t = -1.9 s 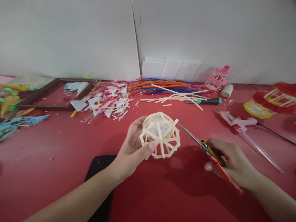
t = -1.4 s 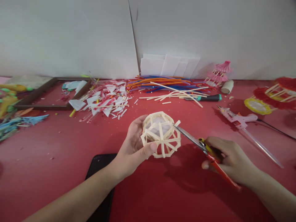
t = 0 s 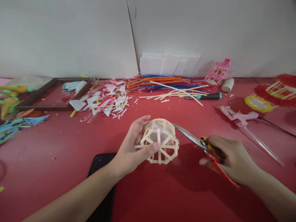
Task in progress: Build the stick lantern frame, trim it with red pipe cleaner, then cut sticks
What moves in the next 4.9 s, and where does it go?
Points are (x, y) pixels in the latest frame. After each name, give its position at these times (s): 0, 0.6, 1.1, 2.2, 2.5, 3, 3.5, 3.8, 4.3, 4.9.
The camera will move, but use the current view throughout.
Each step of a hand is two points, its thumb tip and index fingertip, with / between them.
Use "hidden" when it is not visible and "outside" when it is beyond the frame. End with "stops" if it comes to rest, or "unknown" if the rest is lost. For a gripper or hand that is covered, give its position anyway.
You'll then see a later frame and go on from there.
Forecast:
wooden stick lantern frame: (160, 141) (159, 145) (165, 131) (164, 139) (163, 146) (160, 145) (160, 145) (160, 145) (161, 144) (165, 135)
left hand: (159, 143)/(151, 120) (162, 150)/(151, 122) (163, 149)/(145, 118) (161, 141)/(149, 120) (160, 141)/(158, 126) (156, 136)/(154, 124) (156, 137)/(154, 124) (157, 137)/(153, 124) (157, 137)/(154, 124) (161, 142)/(152, 123)
right hand: (198, 158)/(216, 156) (200, 163)/(209, 157) (200, 159)/(223, 159) (200, 158)/(219, 157) (200, 162)/(219, 158) (203, 166)/(219, 161) (200, 166)/(216, 161) (200, 165)/(214, 159) (199, 162)/(214, 159) (200, 160)/(221, 161)

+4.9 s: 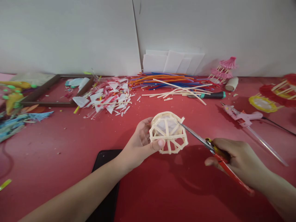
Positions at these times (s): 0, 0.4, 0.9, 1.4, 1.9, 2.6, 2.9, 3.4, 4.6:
wooden stick lantern frame: (168, 133) (165, 134) (163, 132) (163, 137) (164, 140) (166, 139) (164, 139) (165, 138) (167, 138)
red and yellow handled scissors: (210, 147) (211, 148) (215, 143) (207, 144) (208, 147) (209, 146) (207, 147) (208, 132) (200, 125)
left hand: (165, 139)/(156, 120) (164, 138)/(155, 120) (162, 133)/(153, 117) (162, 132)/(155, 119) (165, 139)/(156, 120) (169, 148)/(153, 118) (167, 146)/(154, 120) (164, 136)/(159, 125) (147, 118)/(146, 115)
right hand: (203, 158)/(224, 159) (202, 158)/(227, 163) (204, 155)/(225, 155) (202, 157)/(220, 154) (204, 158)/(211, 150) (203, 159)/(217, 157) (203, 158)/(217, 160) (203, 143)/(220, 145) (207, 137)/(204, 131)

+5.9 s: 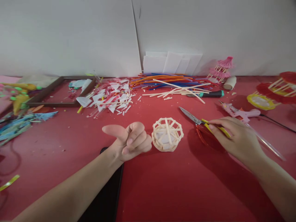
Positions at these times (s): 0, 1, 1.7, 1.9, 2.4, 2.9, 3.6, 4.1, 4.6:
wooden stick lantern frame: (167, 134) (167, 134) (162, 131) (159, 131) (159, 132) (164, 137) (164, 137) (163, 136) (167, 136)
red and yellow handled scissors: (199, 122) (200, 123) (210, 125) (213, 133) (211, 136) (208, 136) (207, 136) (207, 134) (210, 127)
left hand: (128, 128)/(126, 144) (158, 154)/(156, 116) (165, 145)/(155, 118) (166, 147)/(149, 116) (168, 155)/(151, 119) (170, 162)/(157, 123) (171, 159)/(158, 126) (171, 155)/(157, 125) (171, 158)/(159, 124)
right hand: (211, 126)/(209, 124) (214, 140)/(216, 135) (214, 135)/(215, 132) (210, 138)/(214, 135) (203, 144)/(211, 136) (203, 141)/(211, 133) (204, 139)/(215, 140) (206, 139)/(218, 143) (205, 135)/(216, 135)

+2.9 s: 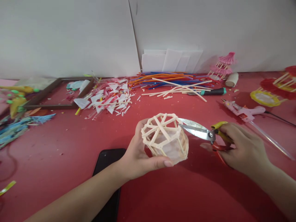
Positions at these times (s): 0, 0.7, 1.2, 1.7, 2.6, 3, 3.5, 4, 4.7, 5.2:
wooden stick lantern frame: (165, 138) (165, 138) (164, 137) (168, 137) (171, 142) (171, 142) (171, 142) (171, 142) (179, 146) (177, 146)
red and yellow handled scissors: (211, 136) (210, 137) (211, 134) (213, 127) (202, 155) (211, 140) (208, 123) (191, 116) stops
left hand: (173, 166)/(157, 124) (174, 162)/(159, 126) (173, 157)/(158, 125) (173, 159)/(160, 125) (165, 157)/(165, 160) (145, 132)/(146, 145) (128, 107)/(123, 111) (169, 161)/(162, 115) (179, 178)/(175, 123) (180, 181)/(173, 123)
right hand: (206, 141)/(214, 133) (208, 140)/(219, 140) (209, 139)/(223, 143) (208, 134)/(220, 134) (211, 147)/(214, 149) (216, 139)/(219, 136) (208, 131)/(214, 123) (203, 128)/(203, 118) (192, 150)/(191, 138) (189, 151)/(189, 140)

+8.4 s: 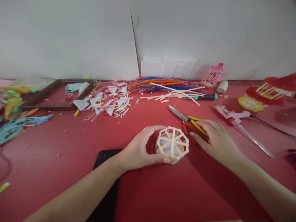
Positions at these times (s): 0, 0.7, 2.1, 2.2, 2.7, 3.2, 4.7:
wooden stick lantern frame: (172, 145) (168, 142) (168, 142) (168, 142) (168, 142) (168, 143) (168, 134)
red and yellow handled scissors: (186, 118) (174, 109) stops
red pipe cleaner: hidden hidden (166, 77) (166, 76) (172, 71) (167, 39) (180, 147)
left hand: (171, 162)/(165, 128) (158, 164)/(156, 125) (143, 145)/(154, 126) (143, 145)/(154, 126) (158, 149)/(158, 128) (167, 165)/(160, 127) (159, 145)/(162, 147)
right hand: (195, 135)/(194, 125) (173, 86)/(172, 86) (162, 79)/(163, 74) (162, 79)/(163, 74) (166, 71)/(167, 69) (169, 41)/(161, 42) (187, 148)/(180, 146)

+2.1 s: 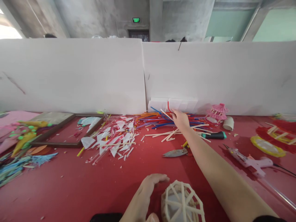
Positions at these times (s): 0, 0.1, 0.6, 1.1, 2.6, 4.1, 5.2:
wooden stick lantern frame: (182, 204) (182, 204) (182, 204) (183, 208) (181, 190) stops
red pipe cleaner: (174, 113) (173, 112) (179, 108) (176, 94) outside (206, 214) (203, 206)
left hand: (155, 220)/(165, 178) (154, 220)/(165, 178) (171, 215)/(168, 177) outside/(171, 176) (173, 217)/(178, 221) (169, 206)/(173, 210) (167, 200)/(175, 205)
right hand: (169, 115)/(171, 110) (170, 115)/(171, 110) (174, 109)/(174, 107) (178, 96)/(171, 94) outside/(201, 221) (203, 217)/(194, 206) (209, 208)/(201, 202)

